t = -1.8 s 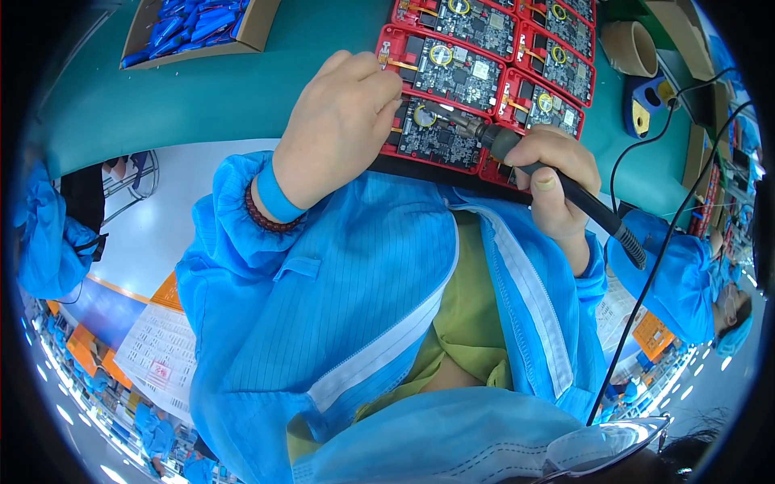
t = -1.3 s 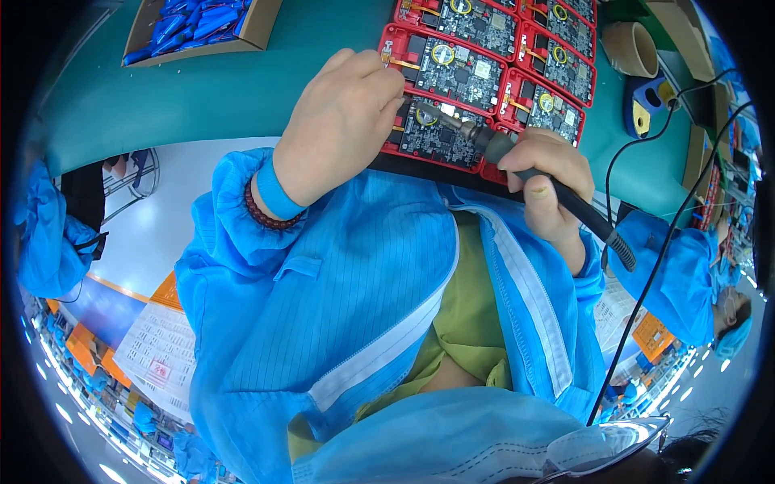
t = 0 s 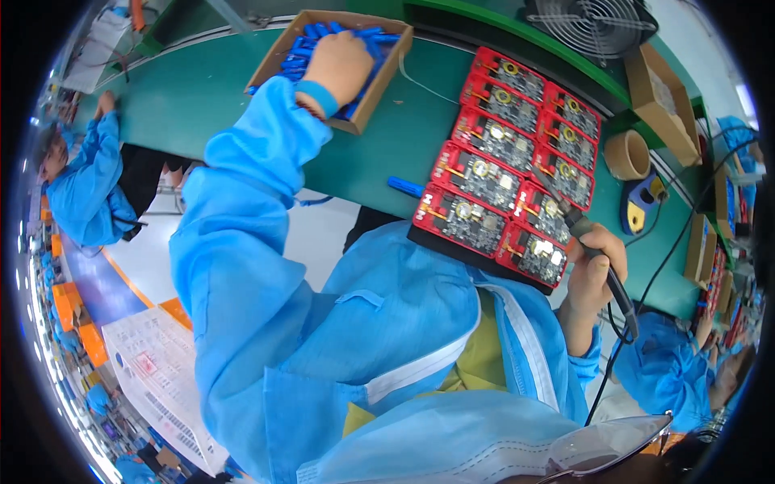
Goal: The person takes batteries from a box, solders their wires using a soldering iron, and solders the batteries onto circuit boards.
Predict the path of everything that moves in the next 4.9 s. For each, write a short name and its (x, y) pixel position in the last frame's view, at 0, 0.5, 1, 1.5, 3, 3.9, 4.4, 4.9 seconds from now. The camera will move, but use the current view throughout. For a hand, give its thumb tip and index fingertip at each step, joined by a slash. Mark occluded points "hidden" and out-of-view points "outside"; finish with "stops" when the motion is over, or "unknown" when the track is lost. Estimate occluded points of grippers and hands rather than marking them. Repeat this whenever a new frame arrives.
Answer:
black soldering iron: (587, 238) (616, 227) (631, 210) (549, 215) (675, 204) (560, 208) (537, 194) (535, 193)
blue cylindrical battery: hidden hidden (431, 188) (493, 255) (436, 207) (421, 198) (415, 194) (415, 193)
left hand: (359, 62)/(355, 60) (320, 39)/(322, 22) (427, 154)/(433, 153) (511, 227)/(511, 225) (465, 158)/(463, 162) (461, 153)/(455, 150) stops
right hand: (602, 260)/(584, 237) (616, 239)/(613, 222) (624, 197)/(630, 189) (526, 233)/(540, 209) (666, 183)/(673, 179) (565, 215)/(555, 206) (532, 196)/(525, 192) (532, 200)/(526, 193)

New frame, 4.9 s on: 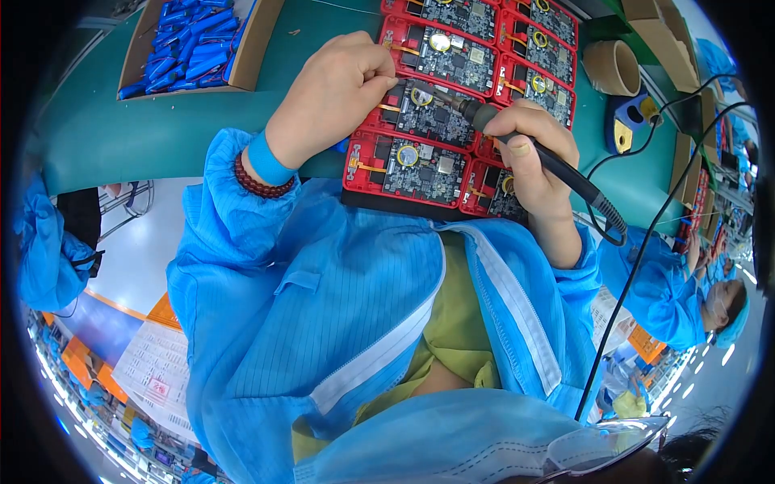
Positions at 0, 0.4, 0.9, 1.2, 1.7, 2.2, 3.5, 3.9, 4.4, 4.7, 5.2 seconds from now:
black soldering iron: (509, 131) (512, 128) (505, 126) (525, 134) (579, 152) (640, 182) (537, 140) (538, 145) (531, 153) (537, 157) (722, 90)
blue cylindrical battery: (341, 145) (341, 146) (340, 147) (341, 147) (344, 124) (349, 96) stops
blue cylindrical battery: hidden hidden hidden hidden hidden hidden (480, 152) (489, 168) hidden hidden hidden
left hand: (388, 78)/(380, 75) (392, 80)/(380, 76) (393, 81)/(381, 77) (394, 81)/(382, 78) (389, 77)/(389, 72) (210, 16)/(214, 4) (472, 160)/(488, 136) (476, 142)/(477, 139) (478, 156)/(477, 151) (485, 163)/(483, 157) (421, 62)/(412, 64)
right hand: (504, 142)/(494, 129) (511, 130)/(496, 121) (505, 130)/(489, 119) (533, 143)/(513, 127) (605, 181)/(576, 146) (665, 227)/(641, 183) (491, 164)/(526, 132) (504, 161)/(525, 131) (496, 169)/(521, 140) (512, 168)/(531, 151) unknown

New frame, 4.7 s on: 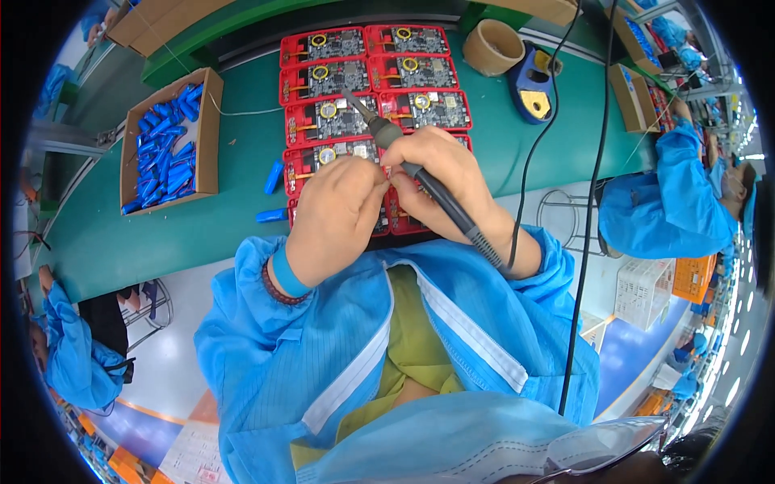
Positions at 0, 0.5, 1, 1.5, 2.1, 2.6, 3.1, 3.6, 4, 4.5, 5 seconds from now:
black soldering iron: (408, 161) outside (426, 89) (385, 102) (382, 102) (384, 99) (378, 102) (378, 102) (393, 98) (467, 108) (470, 120)
left hand: (378, 187)/(373, 182) (302, 136)/(299, 140) (303, 100)/(297, 103) (307, 111)/(301, 112) (306, 111)/(302, 112) (307, 111)/(301, 113) (308, 107)/(303, 112) (310, 107)/(304, 111) (309, 106)/(304, 109) (251, 114)/(252, 111) (176, 129)/(182, 118)
right hand: (400, 180)/(390, 159) outside (432, 88)/(417, 87) (381, 101)/(372, 104) (377, 102)/(370, 104) (385, 96)/(374, 101) (378, 97)/(368, 101) (375, 98)/(365, 103) (401, 95)/(384, 96) (499, 114)/(466, 103) (500, 126)/(465, 110)

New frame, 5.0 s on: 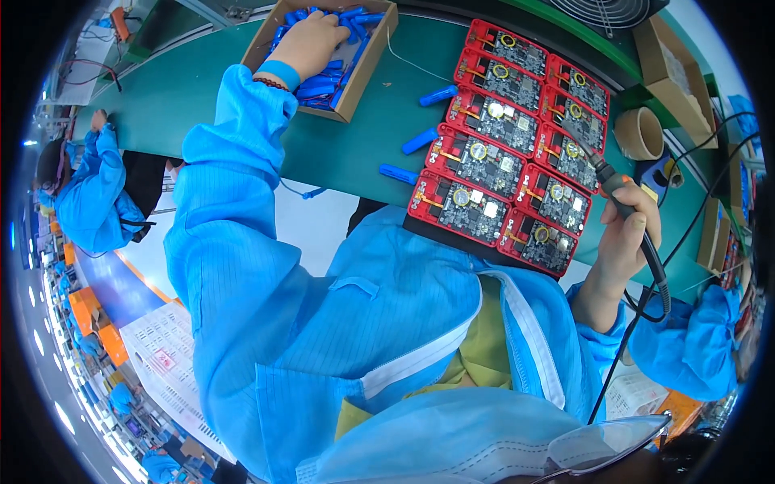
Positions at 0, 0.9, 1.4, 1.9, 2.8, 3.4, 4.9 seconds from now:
black soldering iron: (620, 200) (557, 177) (569, 179) (585, 188) (576, 196) (729, 110) (560, 92)
blue cylindrical battery: hidden (518, 195) (509, 216) (495, 214) hidden hidden hidden
left hand: (328, 39)/(338, 32) (520, 173)/(517, 174) (532, 179)/(534, 184) (534, 191)/(531, 195) (520, 165)/(527, 163) (469, 59)/(464, 62) (477, 57)/(473, 57)
right hand: (641, 221)/(617, 187) (530, 193)/(549, 156) (543, 187)/(559, 164) (556, 197)/(573, 181) (571, 206)/(582, 184) (723, 93)/(727, 86) (554, 84)/(544, 85)

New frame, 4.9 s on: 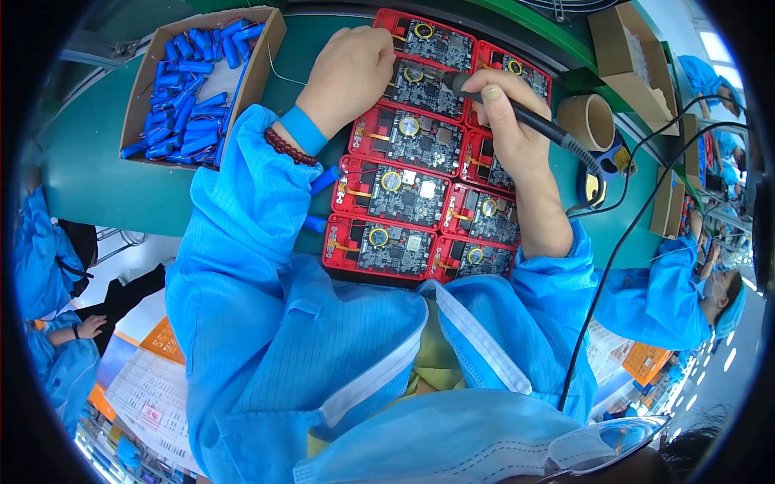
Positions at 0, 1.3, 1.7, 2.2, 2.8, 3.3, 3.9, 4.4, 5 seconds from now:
black soldering iron: (490, 97) (487, 94) (484, 93) (499, 96) (570, 181) (569, 226) (482, 212) (515, 222) (501, 222)
blue cylindrical battery: hidden hidden hidden hidden hidden hidden (433, 207) (477, 215) (459, 234)
left hand: (386, 54)/(380, 54) (387, 56)/(383, 54) (387, 56)/(384, 53) (390, 56)/(389, 54) (350, 46)/(352, 34) (195, 64)/(205, 44) (425, 191)/(426, 183) (448, 197)/(461, 187) (451, 209)/(450, 205)
right hand: (483, 88)/(470, 88) (485, 86)/(472, 85) (481, 88)/(467, 85) (502, 91)/(483, 84) (582, 212)/(562, 170) (562, 231)/(548, 200) (443, 237)/(473, 207) (477, 235)/(503, 211) (475, 225)/(492, 215)

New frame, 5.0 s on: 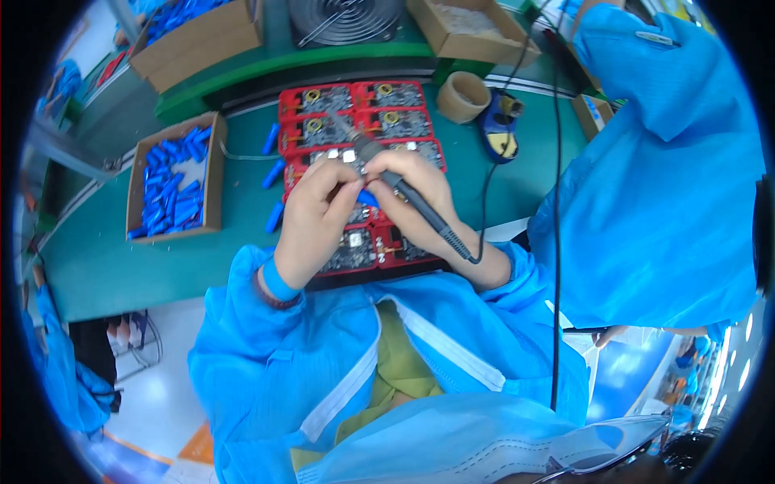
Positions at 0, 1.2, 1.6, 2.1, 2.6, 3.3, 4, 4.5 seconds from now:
black soldering iron: (387, 173) (398, 177) (524, 97) (460, 87) (495, 97) (439, 65) (354, 78) (352, 78)
left hand: (355, 185)/(355, 184) (371, 190)/(369, 186) (329, 139)/(329, 143) (381, 116)/(377, 122) (335, 100)/(333, 106) (295, 90)/(290, 92) stops
right hand: (375, 187)/(373, 167) (389, 192)/(383, 174) (500, 85)/(508, 72) (433, 102)/(446, 75) (474, 96)/(482, 86) (446, 54)/(430, 56) (344, 72)/(341, 82) (344, 74)/(341, 82)

